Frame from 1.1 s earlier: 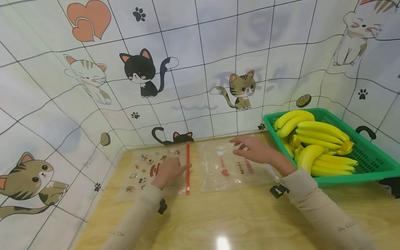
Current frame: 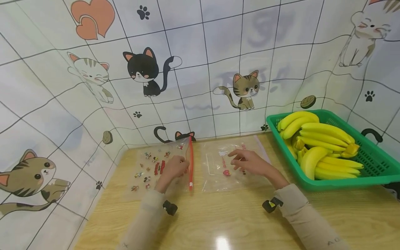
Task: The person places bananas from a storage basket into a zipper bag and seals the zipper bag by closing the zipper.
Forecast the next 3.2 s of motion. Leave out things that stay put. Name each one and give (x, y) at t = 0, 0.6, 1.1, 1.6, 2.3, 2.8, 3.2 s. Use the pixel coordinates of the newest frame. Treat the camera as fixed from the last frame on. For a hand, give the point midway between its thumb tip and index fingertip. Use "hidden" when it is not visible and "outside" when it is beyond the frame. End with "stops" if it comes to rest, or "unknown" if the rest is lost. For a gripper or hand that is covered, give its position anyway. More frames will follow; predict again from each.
clear patterned bag with red zipper: (160, 170) (178, 167) (188, 170) (191, 168) (195, 166) (204, 167) (199, 166)
left hand: (190, 166) (207, 164) (210, 164) (208, 162) (203, 165) (193, 163) (206, 153)
right hand: (232, 159) (217, 156) (218, 162) (218, 164) (225, 165) (232, 166) (224, 167)

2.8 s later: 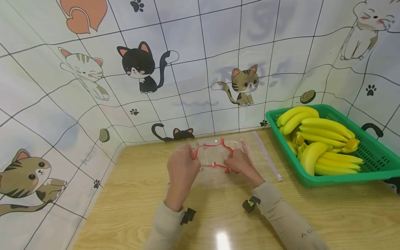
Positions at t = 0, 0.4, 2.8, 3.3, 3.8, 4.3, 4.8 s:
clear patterned bag with red zipper: (203, 165) (197, 165) stops
bunch of three yellow bananas: (325, 131) (325, 131) hidden hidden (328, 127) (324, 119) (301, 108)
left hand: (192, 161) (205, 151) (202, 144) stops
right hand: (231, 163) (223, 164) unknown

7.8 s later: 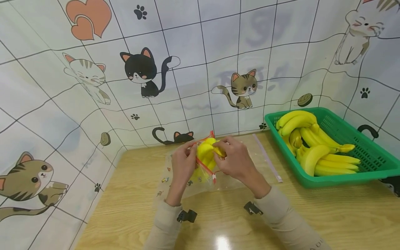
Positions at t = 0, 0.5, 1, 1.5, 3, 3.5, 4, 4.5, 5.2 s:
clear patterned bag with red zipper: (194, 172) (194, 173) (195, 173) (196, 171) (198, 170) (199, 166) stops
bunch of three yellow bananas: (206, 158) (205, 160) (201, 162) (198, 167) (196, 172) (191, 170) (188, 173) stops
left hand: (199, 144) (202, 144) (202, 143) (202, 142) (200, 140) (191, 137) (184, 135) (189, 137) (188, 137)
right hand: (216, 151) (213, 150) (207, 149) (205, 151) (202, 152) (213, 142) (235, 136) (274, 118) unknown

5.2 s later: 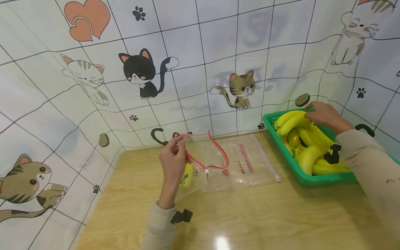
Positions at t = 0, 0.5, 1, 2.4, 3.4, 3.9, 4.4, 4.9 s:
thick bunch of yellow bananas: (292, 121) (294, 121) (295, 121) (261, 106) (221, 126) (212, 135) (212, 138) (206, 145)

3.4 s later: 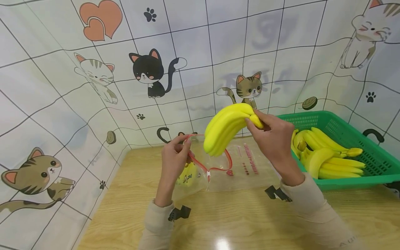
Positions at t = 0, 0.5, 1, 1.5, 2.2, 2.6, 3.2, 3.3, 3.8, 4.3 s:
thick bunch of yellow bananas: (227, 126) (218, 135) (218, 138) (212, 145) (204, 153) (200, 160) (195, 164) (194, 165) (190, 166) (189, 166)
left hand: (194, 139) (193, 138) (194, 138) (192, 139) (191, 138) (190, 136) (187, 136) stops
right hand: (252, 115) (243, 126) (240, 129) (231, 136) (216, 143) (206, 141) (199, 147) (197, 148) stops

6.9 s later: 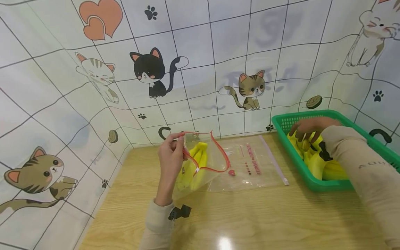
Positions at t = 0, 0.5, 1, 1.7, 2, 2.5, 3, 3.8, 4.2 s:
single yellow banana: (293, 142) (293, 142) (296, 140) (308, 129) (304, 123) (278, 117) (244, 131) (215, 157) (207, 154)

